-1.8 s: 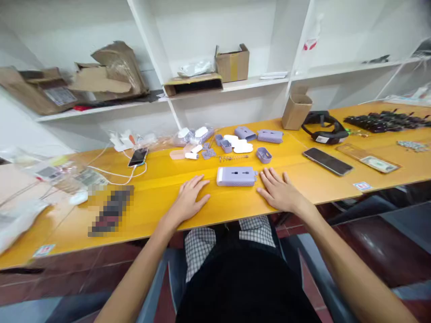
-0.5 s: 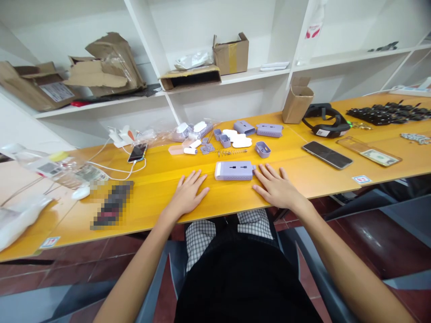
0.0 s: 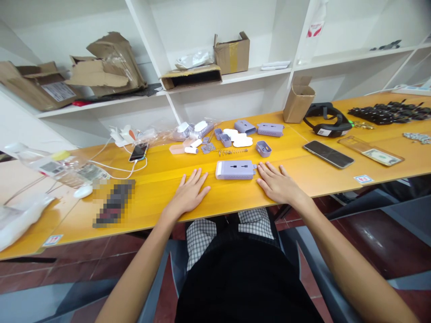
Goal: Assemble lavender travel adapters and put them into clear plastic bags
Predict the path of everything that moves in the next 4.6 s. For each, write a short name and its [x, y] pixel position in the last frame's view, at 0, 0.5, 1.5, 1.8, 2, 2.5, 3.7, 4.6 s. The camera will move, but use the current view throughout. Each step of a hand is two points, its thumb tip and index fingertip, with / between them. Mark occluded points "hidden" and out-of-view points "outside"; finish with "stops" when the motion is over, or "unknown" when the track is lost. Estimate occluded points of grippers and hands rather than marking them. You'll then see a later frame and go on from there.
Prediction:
left hand: [209, 187]/[208, 174] [212, 181]/[210, 168] [210, 183]/[219, 174] [210, 184]/[216, 175] [210, 183]/[212, 173] [207, 180]/[205, 170] [208, 181]/[206, 170] [211, 187]/[217, 171]
right hand: [257, 179]/[255, 167] [254, 173]/[253, 162] [257, 173]/[252, 161] [256, 174]/[252, 165] [258, 172]/[255, 162] [260, 170]/[263, 156] [259, 172]/[257, 164] [252, 177]/[251, 166]

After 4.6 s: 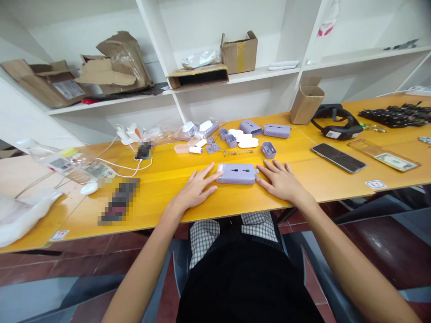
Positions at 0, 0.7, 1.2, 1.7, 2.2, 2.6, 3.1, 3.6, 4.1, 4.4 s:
lavender adapter body: [236, 174] [205, 166] [218, 166] [223, 166] [224, 165] [225, 168] stops
white oval cover: [249, 143] [249, 143] [249, 143] [249, 143] [246, 142] [246, 145] [244, 146] [231, 152] [228, 157] [229, 159]
left hand: [216, 187]/[222, 172] [199, 174]/[191, 166] [203, 180]/[202, 164] [206, 180]/[203, 167] [217, 176]/[215, 154] [216, 178]/[214, 159] [220, 178]/[219, 161] stops
right hand: [257, 179]/[257, 167] [257, 180]/[258, 168] [258, 180]/[257, 168] [261, 166]/[258, 163] [249, 146]/[249, 139] [248, 149]/[247, 143] [247, 146]/[245, 139] [233, 147]/[236, 146] [231, 156]/[232, 155] [234, 158]/[233, 155]

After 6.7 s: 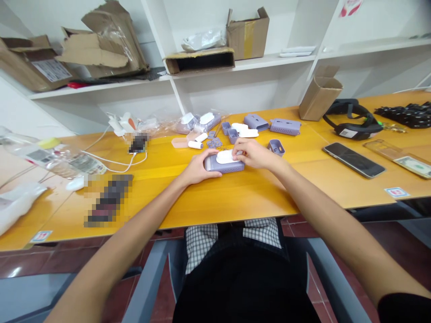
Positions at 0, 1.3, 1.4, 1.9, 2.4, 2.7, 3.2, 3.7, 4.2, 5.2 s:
lavender adapter body: [225, 164] [227, 171] [227, 171] [231, 174] [232, 173] [225, 167] [222, 168] stops
white oval cover: [228, 156] [230, 164] [230, 164] [231, 169] [232, 167] [231, 161] [227, 159] stops
left hand: [223, 176]/[220, 153] [223, 184]/[222, 155] [223, 184]/[222, 155] [227, 186]/[223, 160] [230, 185]/[225, 163] [222, 177]/[221, 156] [219, 161]/[218, 159] [221, 168]/[222, 156] [220, 170]/[218, 159] [220, 168]/[214, 158]
right hand: [235, 156]/[234, 158] [223, 167]/[224, 162] [224, 167]/[224, 163] [223, 167]/[232, 168] [222, 164]/[233, 163] [235, 157]/[237, 155] [234, 178]/[228, 157] [235, 178]/[228, 161] stops

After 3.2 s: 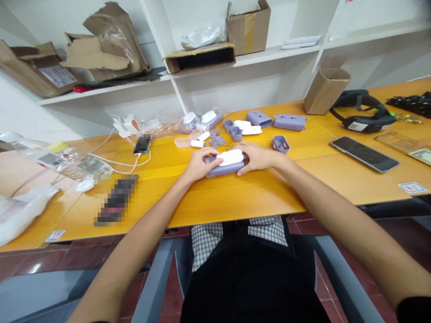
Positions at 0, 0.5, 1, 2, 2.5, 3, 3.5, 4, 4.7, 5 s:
left hand: [222, 159]/[221, 157] [224, 166]/[225, 154] [224, 168]/[221, 157] [223, 166]/[217, 156] [224, 176]/[223, 153] [224, 176]/[223, 150] [222, 176]/[221, 153] [224, 179]/[222, 155] stops
right hand: [238, 176]/[231, 155] [239, 176]/[231, 158] [238, 176]/[231, 159] [238, 175]/[232, 159] [234, 157]/[232, 152] [235, 154]/[234, 158] [234, 154]/[234, 157] [235, 157]/[234, 160] [231, 165]/[228, 159] [232, 162]/[235, 162]

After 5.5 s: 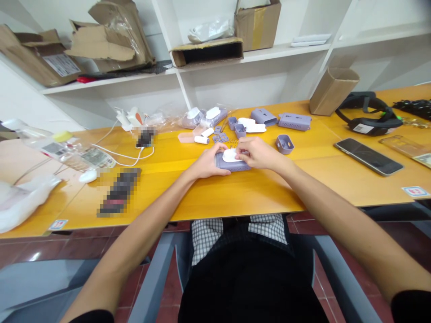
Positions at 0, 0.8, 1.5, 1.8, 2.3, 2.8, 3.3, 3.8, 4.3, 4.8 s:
lavender adapter body: [233, 161] [235, 162] [235, 162] [235, 161] [235, 163] [233, 164] [233, 169] [251, 180] [248, 186] [247, 185]
white oval cover: [234, 155] [236, 156] [237, 153] [239, 151] [236, 155] [234, 158] [232, 162] [252, 174] [251, 178] [250, 178]
left hand: [231, 174]/[228, 152] [231, 174]/[228, 148] [232, 174]/[228, 149] [234, 171]/[226, 150] [232, 173]/[225, 153] [230, 175]/[225, 153] [228, 181]/[226, 156] [248, 194]/[243, 169] [245, 201]/[241, 171] [242, 200]/[240, 172]
right hand: [238, 156]/[240, 158] [238, 158]/[241, 159] [241, 154]/[242, 155] [239, 151]/[241, 152] [238, 157]/[240, 156] [235, 159]/[236, 161] [233, 165]/[233, 167] [256, 178]/[256, 172] [270, 190]/[264, 175] [265, 189]/[261, 176]

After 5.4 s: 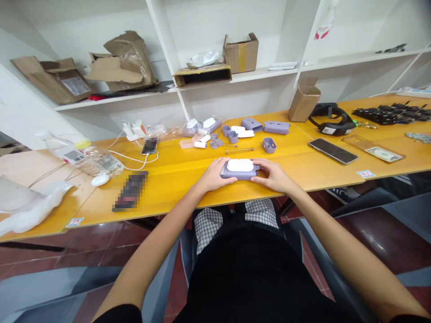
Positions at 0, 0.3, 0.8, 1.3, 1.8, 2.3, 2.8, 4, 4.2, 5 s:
lavender adapter body: [239, 170] [238, 171] [237, 172] [236, 167] [236, 167] [236, 167] [236, 166] [229, 170] stops
white oval cover: [240, 165] [240, 166] [239, 166] [237, 162] [237, 162] [237, 162] [237, 161] [230, 165] stops
long metal spring: [240, 152] [240, 152] [240, 152] [240, 152] [240, 152] [240, 152] [240, 152] [238, 150] [234, 147] [229, 147]
small lavender plastic insert: [216, 144] [216, 144] [216, 144] [216, 144] [216, 144] [216, 144] [216, 144] [215, 153] [216, 153] [223, 159]
left hand: [236, 181]/[232, 162] [236, 180]/[233, 164] [237, 180]/[233, 164] [217, 179]/[214, 165] [210, 177]/[214, 166] [211, 177]/[214, 165] [221, 180]/[224, 164] [217, 158]/[214, 159] [215, 158]/[215, 158] [226, 164]/[225, 156]
right hand: [250, 179]/[248, 164] [250, 178]/[246, 165] [250, 178]/[245, 163] [261, 173]/[259, 161] [258, 173]/[258, 162] [258, 173]/[258, 162] [257, 171]/[256, 161] [248, 146]/[246, 146] [240, 140]/[241, 140] [230, 142]/[232, 143]

